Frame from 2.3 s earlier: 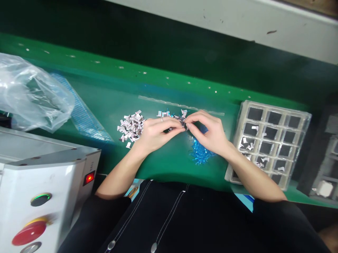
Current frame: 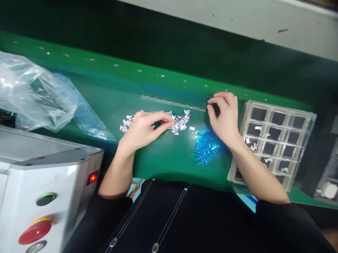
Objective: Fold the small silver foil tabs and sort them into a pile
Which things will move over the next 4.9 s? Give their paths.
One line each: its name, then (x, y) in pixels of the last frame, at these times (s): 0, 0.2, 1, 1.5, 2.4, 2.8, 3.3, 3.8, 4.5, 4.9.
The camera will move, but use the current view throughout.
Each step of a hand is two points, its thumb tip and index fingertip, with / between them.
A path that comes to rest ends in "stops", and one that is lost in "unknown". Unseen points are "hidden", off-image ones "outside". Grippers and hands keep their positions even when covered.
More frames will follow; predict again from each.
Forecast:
small silver foil tab: (174, 123) (180, 125) (188, 127) (189, 128) (189, 117) hidden hidden hidden hidden hidden
small silver foil tab: hidden hidden hidden hidden hidden (154, 126) (159, 120) (159, 118) (183, 126) (184, 128)
left hand: (172, 123)/(173, 124) (179, 126)/(178, 124) (186, 128)/(184, 128) (186, 131)/(185, 129) (155, 128)/(155, 121) (153, 124)/(151, 126) (158, 119)/(155, 121) (158, 120)/(158, 124) (181, 129)/(178, 129) (183, 130)/(180, 131)
right hand: (210, 105)/(207, 104) (208, 106)/(206, 108) (191, 125)/(188, 127) (189, 128)/(183, 122) (194, 120)/(188, 120) (193, 123)/(188, 123) (208, 107)/(206, 95) (208, 107)/(205, 101) (189, 127)/(186, 128) (188, 128)/(184, 130)

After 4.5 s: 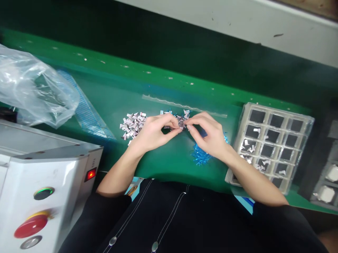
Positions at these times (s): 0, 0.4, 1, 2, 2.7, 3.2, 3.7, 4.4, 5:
small silver foil tab: hidden hidden hidden (158, 116) (155, 113) (171, 121) (185, 127) (184, 129) (189, 119)
left hand: (181, 129)/(177, 128) (182, 130)/(179, 130) (179, 130)/(175, 125) (159, 119)/(158, 115) (154, 114)/(154, 115) (173, 120)/(167, 122) (186, 133)/(184, 133) (185, 133)/(183, 130) (144, 116)/(146, 113)
right hand: (189, 127)/(185, 128) (187, 128)/(183, 130) (189, 128)/(181, 125) (207, 109)/(205, 95) (207, 108)/(204, 103) (201, 112)/(200, 113) (188, 127)/(187, 128) (188, 129)/(183, 127) (192, 122)/(186, 122)

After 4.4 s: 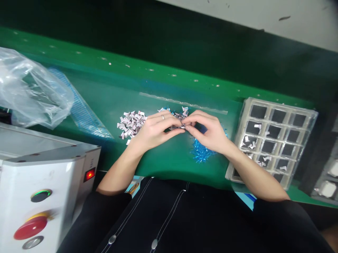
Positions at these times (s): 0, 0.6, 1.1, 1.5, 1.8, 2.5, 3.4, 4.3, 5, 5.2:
small silver foil tab: (183, 127) (187, 116) hidden hidden hidden hidden hidden hidden hidden hidden
small silver foil tab: hidden hidden (142, 116) (145, 109) (160, 114) (176, 121) (184, 125) (184, 121) hidden hidden
small silver foil tab: hidden hidden hidden hidden hidden hidden hidden hidden (151, 112) (159, 111)
left hand: (184, 131)/(182, 128) (141, 114)/(143, 111) (140, 114)/(141, 116) (145, 110)/(148, 109) (160, 115)/(162, 118) (179, 124)/(176, 124) (183, 127)/(182, 129) (144, 114)/(142, 110) (149, 114)/(151, 113) (157, 113)/(158, 116)
right hand: (187, 126)/(181, 125) (191, 119)/(185, 120) (203, 107)/(202, 92) (203, 106)/(204, 93) (207, 102)/(204, 96) (191, 119)/(188, 121) (187, 122)/(183, 123) (187, 123)/(182, 126) (209, 107)/(205, 90) (210, 106)/(206, 93)

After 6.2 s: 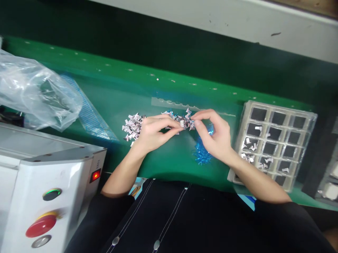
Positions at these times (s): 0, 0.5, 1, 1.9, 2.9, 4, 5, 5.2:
small silver foil tab: (182, 124) (186, 128) (186, 130) (194, 117) hidden hidden hidden hidden
small silver foil tab: hidden hidden hidden (145, 116) (180, 128) (189, 129) stops
left hand: (183, 128)/(182, 130) (186, 131)/(186, 132) (186, 132)/(186, 133) (147, 117)/(144, 118) (183, 129)/(176, 128) (189, 133)/(186, 132) stops
right hand: (197, 120)/(195, 121) (190, 125)/(187, 128) (188, 129)/(182, 121) (196, 117)/(192, 117) (211, 103)/(209, 105) (191, 125)/(185, 122) (190, 128)/(186, 119) (190, 129)/(186, 119)

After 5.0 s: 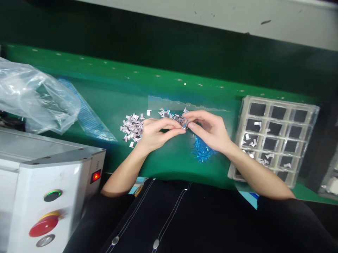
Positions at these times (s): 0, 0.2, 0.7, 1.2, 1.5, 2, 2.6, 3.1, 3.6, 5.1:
small silver foil tab: (185, 126) (185, 126) (185, 128) (187, 119) hidden hidden hidden hidden hidden hidden
small silver foil tab: (148, 112) (148, 112) (148, 112) (149, 111) (150, 111) (154, 108) (175, 120) (183, 125) (183, 126) hidden
left hand: (186, 132)/(181, 129) (187, 133)/(182, 129) (187, 134)/(184, 130) (158, 112)/(159, 108) (150, 112)/(149, 110) (151, 109)/(156, 108) (177, 124)/(174, 125) (184, 130)/(183, 129) (184, 131)/(184, 129) (160, 111)/(164, 111)
right hand: (187, 126)/(182, 117) (187, 127)/(182, 117) (184, 129)/(181, 118) (190, 121)/(185, 121) (195, 116)/(190, 113) (206, 104)/(203, 93) (202, 107)/(200, 109) (188, 124)/(185, 127) (186, 125)/(179, 120) (208, 104)/(204, 93)

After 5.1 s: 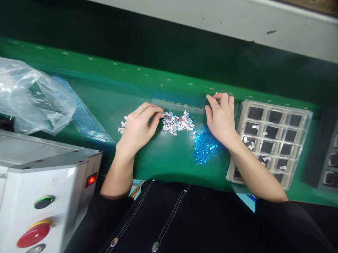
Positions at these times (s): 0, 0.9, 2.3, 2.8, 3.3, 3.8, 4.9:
small silver foil tab: (162, 115) (179, 123) (186, 122) hidden hidden hidden hidden
small silver foil tab: hidden hidden hidden (142, 123) (150, 117) (174, 127) (185, 126)
left hand: (160, 113)/(165, 113) (178, 127)/(180, 126) (142, 121)/(142, 118) (142, 122)/(139, 125) (149, 119)/(151, 120) (173, 128)/(175, 130) (182, 129)/(185, 129)
right hand: (208, 107)/(203, 96) (194, 117)/(191, 118) (188, 123)/(187, 126) (192, 119)/(189, 121) (205, 107)/(202, 96) (209, 105)/(205, 104) (187, 123)/(185, 126)

